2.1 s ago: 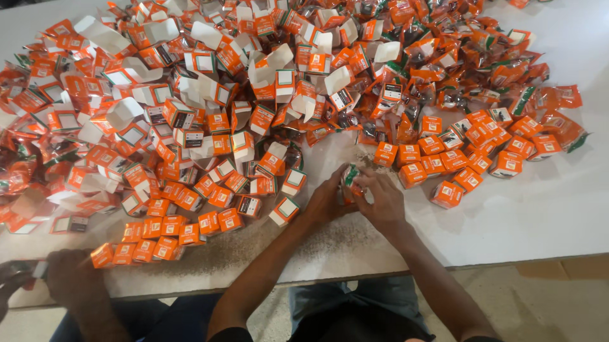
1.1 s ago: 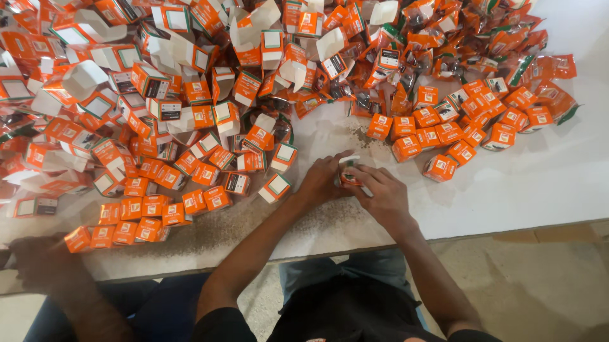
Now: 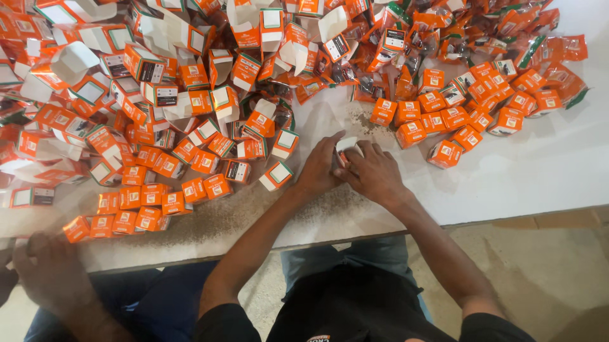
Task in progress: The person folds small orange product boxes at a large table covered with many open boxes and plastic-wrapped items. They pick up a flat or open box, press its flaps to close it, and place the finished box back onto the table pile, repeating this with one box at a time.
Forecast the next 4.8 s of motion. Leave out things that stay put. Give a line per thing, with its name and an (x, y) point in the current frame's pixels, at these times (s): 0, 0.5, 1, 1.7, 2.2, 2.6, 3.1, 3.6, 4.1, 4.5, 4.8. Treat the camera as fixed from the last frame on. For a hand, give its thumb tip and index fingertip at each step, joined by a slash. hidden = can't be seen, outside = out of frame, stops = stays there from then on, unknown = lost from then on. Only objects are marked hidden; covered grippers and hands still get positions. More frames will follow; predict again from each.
small orange box: (346, 155) (350, 149) (354, 150) (351, 157) (351, 158) (353, 160) (387, 136) stops
small orange box: (285, 143) (285, 143) (285, 143) (285, 143) (285, 143) (285, 143) (294, 146) (318, 161) (346, 166) stops
orange plastic packet: hidden hidden hidden hidden hidden hidden hidden (343, 143) (369, 174) (354, 166) (356, 171)
left hand: (345, 172)/(341, 136) (350, 166)/(340, 139) (348, 169)/(348, 147) (344, 174)/(345, 160) (343, 174)/(345, 166) (340, 175)/(349, 162) (293, 161)/(283, 135) (320, 173)/(313, 147) (349, 184)/(340, 147) (353, 186)/(348, 148) (353, 187)/(346, 148)
right hand: (338, 174)/(347, 155) (353, 169)/(360, 148) (355, 172)/(354, 153) (354, 171)/(353, 158) (355, 170)/(353, 161) (356, 174)/(355, 165) (313, 137)/(297, 115) (343, 150)/(351, 132) (366, 178)/(378, 160) (350, 163)/(361, 163) (358, 191)/(353, 165)

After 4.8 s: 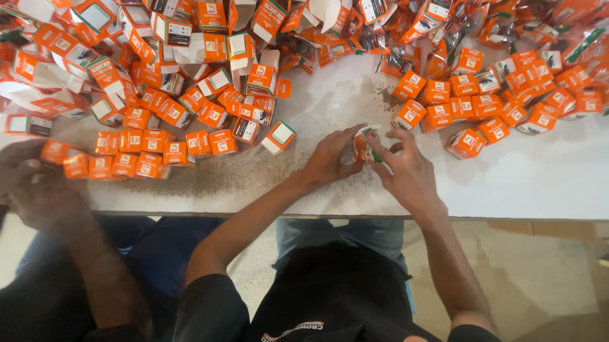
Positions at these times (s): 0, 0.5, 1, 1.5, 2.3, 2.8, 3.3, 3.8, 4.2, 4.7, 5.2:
small orange box: (363, 145) (359, 145) (364, 146) (364, 146) (370, 145) (368, 149) (369, 146) (387, 136) (411, 141) stops
orange plastic packet: (369, 148) (358, 148) (360, 150) (356, 151) hidden hidden hidden hidden hidden hidden hidden
small orange box: (278, 138) (278, 138) (278, 138) (278, 138) (278, 138) (278, 138) (278, 138) (278, 138) (278, 138) (280, 151) (347, 155)
orange plastic packet: hidden hidden hidden hidden hidden hidden hidden hidden hidden (310, 83) (399, 168)
left hand: (362, 165)/(363, 122) (359, 165)/(360, 127) (359, 167)/(358, 132) (355, 169)/(346, 135) (358, 172)/(364, 141) (351, 171)/(354, 157) (353, 164)/(357, 153) (336, 170)/(345, 158) (261, 160)/(244, 154) (294, 160)/(289, 150) (351, 171)/(349, 147)
right hand: (368, 169)/(368, 141) (358, 147)/(358, 144) (365, 162)/(365, 144) (351, 172)/(364, 146) (365, 169)/(365, 142) (368, 169)/(373, 158) (368, 163)/(367, 152) (383, 155)/(380, 147) (334, 149)/(329, 136) (316, 95)/(314, 83) (399, 171)/(413, 153)

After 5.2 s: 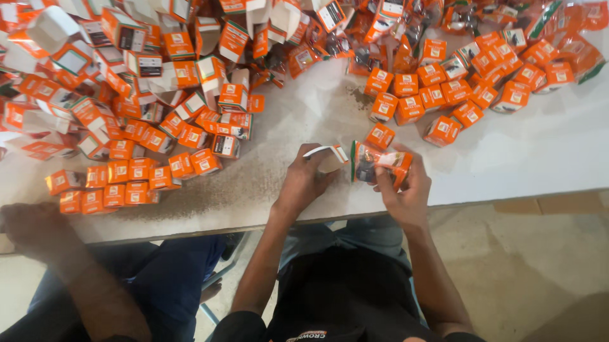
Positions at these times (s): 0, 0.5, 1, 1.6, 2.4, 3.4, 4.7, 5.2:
small orange box: (326, 159) (342, 167) (343, 172) (342, 167) (340, 171) (342, 164) (344, 177) (341, 180)
orange plastic packet: (379, 164) (347, 170) (347, 181) (347, 169) (344, 175) (345, 166) hidden hidden
left hand: (336, 174)/(331, 150) (345, 190)/(335, 141) (343, 194)/(339, 147) (343, 194)/(336, 151) (343, 193)/(333, 150) (347, 188)/(328, 149) (341, 197)/(345, 177) (337, 204)/(335, 185)
right hand: (379, 168)/(391, 148) (352, 185)/(346, 170) (370, 192)/(345, 182) (348, 184)/(347, 168) (348, 187)/(346, 165) (344, 204)/(337, 162) (349, 194)/(348, 178) (348, 195)/(345, 180)

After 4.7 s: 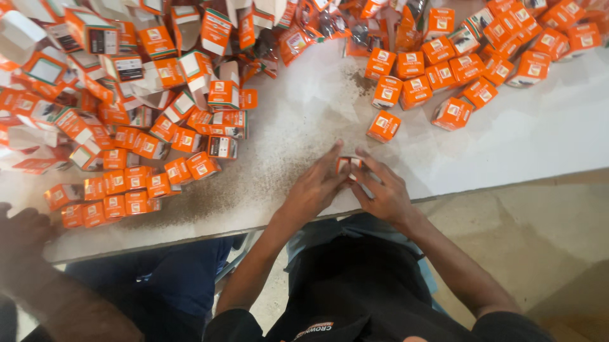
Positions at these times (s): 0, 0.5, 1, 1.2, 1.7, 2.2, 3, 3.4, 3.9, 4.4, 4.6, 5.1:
small orange box: (348, 166) (345, 171) (344, 171) (343, 171) (341, 166) (390, 111) hidden hidden hidden hidden hidden hidden
small orange box: hidden hidden hidden hidden hidden outside outside outside outside (313, 150) (327, 167) (337, 152)
orange plastic packet: hidden hidden hidden hidden hidden hidden (366, 39) (366, 39) (366, 39) (366, 39) (359, 44) (386, 147)
bunch of closed orange boxes: (467, 67) (467, 67) (467, 67) (467, 67) (467, 67) (481, 59) (515, 31) (513, 33) (506, 34) stops
left hand: (346, 187)/(349, 167) (342, 195)/(339, 177) (339, 187)/(339, 176) (337, 190)/(339, 180) (344, 187)/(335, 154) (403, 134)/(414, 75) (420, 145)/(421, 97) (407, 163)/(416, 137) (336, 160)/(326, 135) (336, 162)/(317, 123) (342, 183)/(334, 141) (334, 173)/(330, 140)
right hand: (354, 183)/(353, 167) (353, 186)/(350, 171) (348, 182)/(346, 172) (349, 183)/(346, 173) (353, 182)/(349, 161) (419, 118)/(470, 64) (546, 43)/(548, 22) (521, 50)/(536, 18) (373, 6)/outside (357, 115)/(367, 89) (346, 54)/(346, 3) (388, 140)/(387, 121)

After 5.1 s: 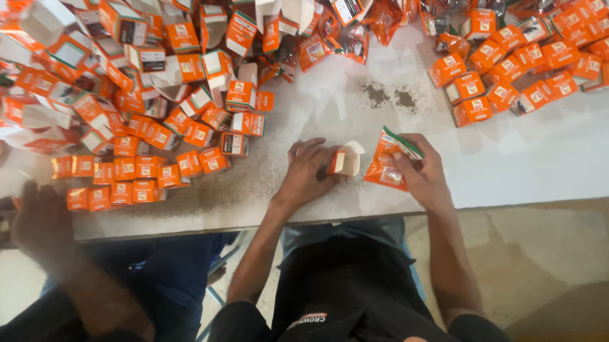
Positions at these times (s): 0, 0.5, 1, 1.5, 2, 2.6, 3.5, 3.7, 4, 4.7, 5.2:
small orange box: (345, 161) (356, 173) (362, 176) (360, 170) (365, 174) (362, 170) (353, 170) (355, 167) (354, 163) (353, 159) (355, 171)
orange plastic packet: (392, 160) (368, 169) (373, 174) (364, 160) (372, 175) (360, 173) (352, 169) (352, 166) hidden hidden hidden
left hand: (340, 180)/(339, 147) (363, 191)/(354, 166) (363, 190)/(356, 164) (366, 189)/(352, 158) (362, 187)/(364, 159) (363, 188)/(356, 160) (355, 184)/(346, 155) (353, 181)/(344, 154) (353, 183)/(352, 160) (350, 181)/(350, 165) (343, 182)/(350, 171)
right hand: (395, 153)/(396, 135) (367, 174)/(368, 165) (377, 195)/(369, 168) (375, 168)/(367, 158) (386, 179)/(372, 164) (365, 168)/(365, 162) (351, 189)/(355, 161) (349, 186)/(354, 162) (357, 187)/(364, 159) (359, 181)/(355, 159) (363, 186)/(364, 173)

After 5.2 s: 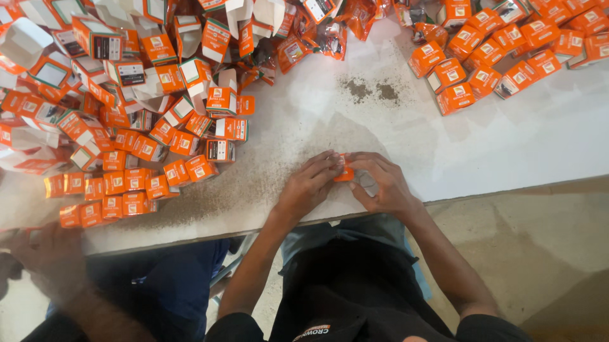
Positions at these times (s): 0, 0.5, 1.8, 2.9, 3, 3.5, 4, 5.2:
small orange box: (343, 167) (338, 164) (343, 172) (379, 133) (403, 102) (419, 79) stops
small orange box: (221, 100) (221, 100) (221, 100) (221, 100) (221, 100) (271, 102) (287, 98) (297, 113)
orange plastic packet: hidden hidden hidden hidden hidden hidden (326, 105) (351, 108)
left hand: (335, 180)/(340, 168) (334, 180)/(336, 168) (337, 192)/(336, 182) (334, 186)/(342, 172) (318, 164)/(320, 149) (277, 111)/(260, 84) (299, 115)/(280, 81) (315, 130)/(297, 102)
right hand: (353, 183)/(353, 169) (346, 176)/(342, 165) (352, 188)/(346, 179) (376, 160)/(375, 147) (381, 158)/(381, 141) (327, 97)/(325, 60) (324, 114)/(325, 87) (335, 103)/(338, 108)

